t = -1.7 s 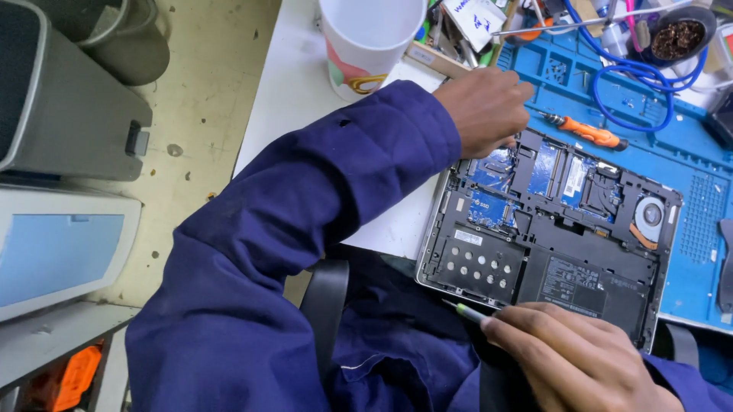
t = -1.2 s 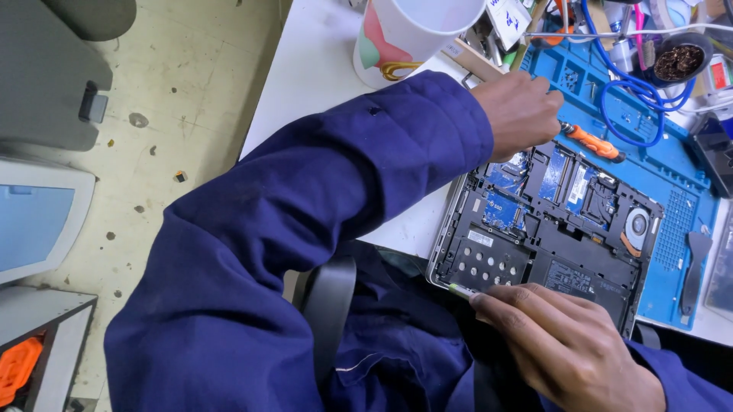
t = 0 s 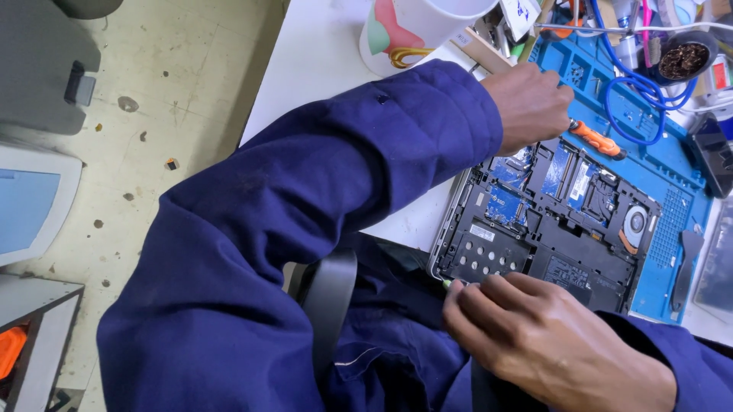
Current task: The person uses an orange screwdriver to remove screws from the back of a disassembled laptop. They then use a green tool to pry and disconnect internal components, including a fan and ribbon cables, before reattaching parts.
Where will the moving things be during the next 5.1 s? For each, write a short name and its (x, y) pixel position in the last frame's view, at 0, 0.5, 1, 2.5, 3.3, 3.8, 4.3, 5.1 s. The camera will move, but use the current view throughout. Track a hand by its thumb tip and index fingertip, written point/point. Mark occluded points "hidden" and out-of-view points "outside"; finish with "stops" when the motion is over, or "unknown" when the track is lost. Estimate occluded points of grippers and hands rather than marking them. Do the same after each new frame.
thin green screwdriver: (458, 287) (468, 288) (468, 287) (720, 212) (641, 299) (630, 328) (650, 338) (597, 331)
left hand: (533, 116)/(535, 117) (534, 112)/(533, 118) (533, 115)/(534, 116) (586, 148)/(585, 142) (559, 201)/(583, 182) (494, 278)/(500, 285) (506, 278)/(500, 278) (563, 298)/(566, 288)
right hand: (462, 332)/(452, 300) (461, 313)/(470, 278) (472, 305)/(480, 294) (705, 213)/(715, 214) (644, 319)/(644, 304) (633, 356)/(633, 333) (652, 363)/(652, 340) (611, 358)/(597, 339)

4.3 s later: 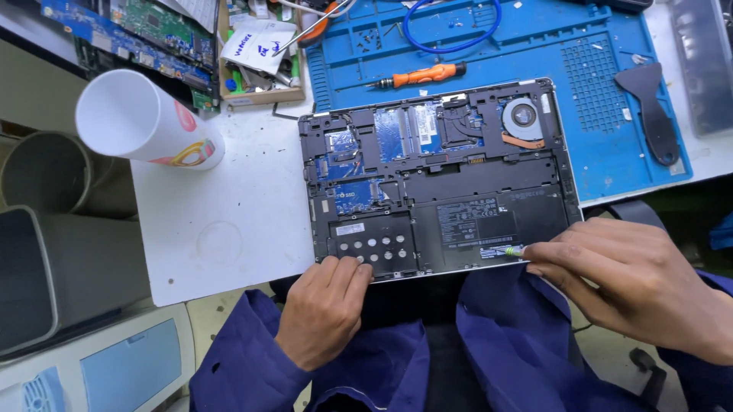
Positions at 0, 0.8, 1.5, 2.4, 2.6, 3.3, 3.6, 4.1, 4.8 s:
thin green screwdriver: (525, 253) (476, 271) (467, 269) (457, 266) (476, 268) (469, 269) (474, 271) (463, 271) (470, 274)
left hand: (359, 270)/(363, 271) (436, 255)/(441, 242) (431, 265)/(440, 245) (429, 269)/(444, 248) (428, 266)/(438, 250) (429, 266)/(440, 249) (430, 263)/(438, 250) (429, 267)/(439, 251) (466, 277)/(445, 263)
right hand: (537, 277)/(527, 254) (495, 292)/(481, 278) (496, 287)/(475, 287) (496, 277)/(460, 263) (473, 284)/(519, 288) (489, 285)/(492, 270) (474, 298)/(483, 256) (509, 292)/(466, 274) (492, 300)/(477, 277)

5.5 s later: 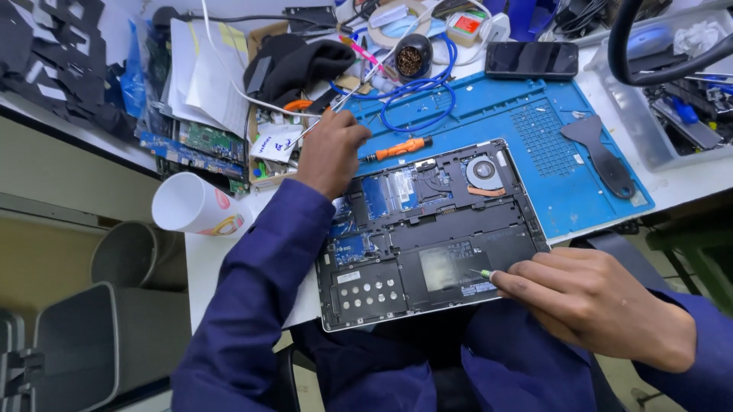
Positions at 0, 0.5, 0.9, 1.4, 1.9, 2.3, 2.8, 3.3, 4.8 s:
thin green screwdriver: (491, 275) (544, 242) (540, 277) (569, 284) (539, 262) (521, 259) (477, 241) (475, 251) (513, 184)
orange screwdriver with black cap: (399, 149) (399, 149) (399, 149) (399, 149) (399, 149) (399, 149) (399, 149) (399, 149) (478, 172)
left hand: (352, 137)/(368, 136) (456, 284)/(446, 246) (438, 302)/(451, 277) (432, 303)/(441, 292) (417, 300)/(425, 312) (387, 294)/(402, 293) (399, 294)/(406, 291) (399, 295)/(405, 290) (447, 189)/(452, 183)
right hand: (521, 298)/(496, 279) (553, 274)/(538, 252) (560, 296)/(556, 283) (585, 288)/(587, 279) (556, 271)/(555, 259) (521, 261)/(519, 249) (481, 238)/(478, 234) (476, 245)/(476, 244) (507, 216)/(510, 172)

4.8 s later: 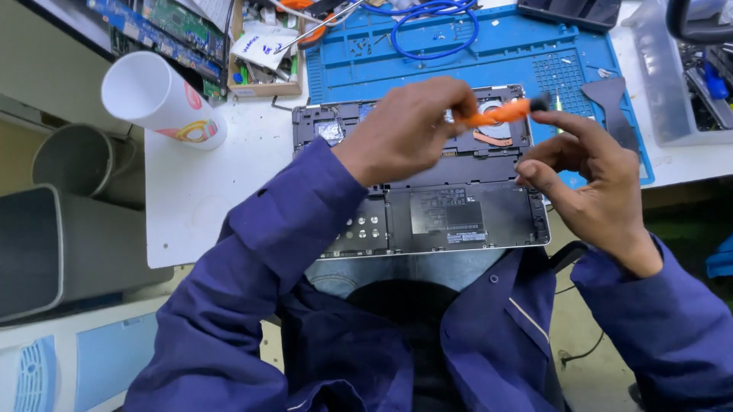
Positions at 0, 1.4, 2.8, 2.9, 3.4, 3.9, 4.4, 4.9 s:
orange screwdriver with black cap: (499, 112) (501, 180) (485, 185) (488, 181) (491, 179) (494, 175) (495, 173) (511, 175)
left hand: (460, 128)/(467, 121) (473, 193)/(489, 176) (500, 202)/(500, 174) (483, 196)/(511, 159) (502, 208)/(511, 179) (482, 190)/(494, 184) (489, 189)/(499, 181) (474, 219)/(481, 177)
right hand: (520, 166)/(535, 117) (488, 182)/(506, 174) (497, 187)/(482, 168) (515, 178)/(482, 164) (507, 178)/(495, 176) (513, 170)/(494, 150) (493, 184)/(498, 146) (505, 181)/(516, 159)

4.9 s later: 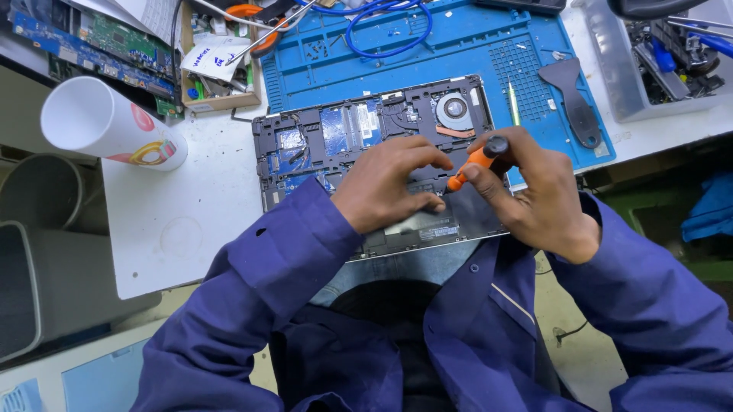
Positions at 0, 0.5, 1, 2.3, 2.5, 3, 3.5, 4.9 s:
orange screwdriver with black cap: (473, 166) (508, 153) (500, 152) (482, 164) (480, 164) (487, 162) (491, 159) (543, 120)
left hand: (446, 213)/(447, 170) (427, 163)/(432, 165) (304, 39)/(312, 41) (294, 211)/(286, 172) (285, 206)/(294, 178) (268, 220)/(293, 190) (272, 225)/(295, 191) (368, 173)/(344, 146)
right hand: (468, 172)/(477, 149) (507, 154)/(518, 137) (495, 157)/(505, 137) (478, 173)/(489, 147) (480, 173)/(487, 144) (483, 166)/(494, 143) (488, 164)/(498, 142) (545, 113)/(556, 103)

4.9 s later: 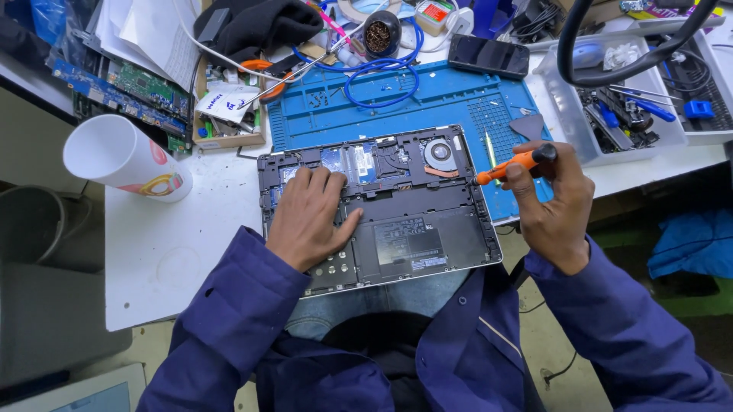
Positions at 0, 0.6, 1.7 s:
left hand: (360, 210)/(338, 185) (356, 194)/(340, 188) (282, 173)/(274, 158)

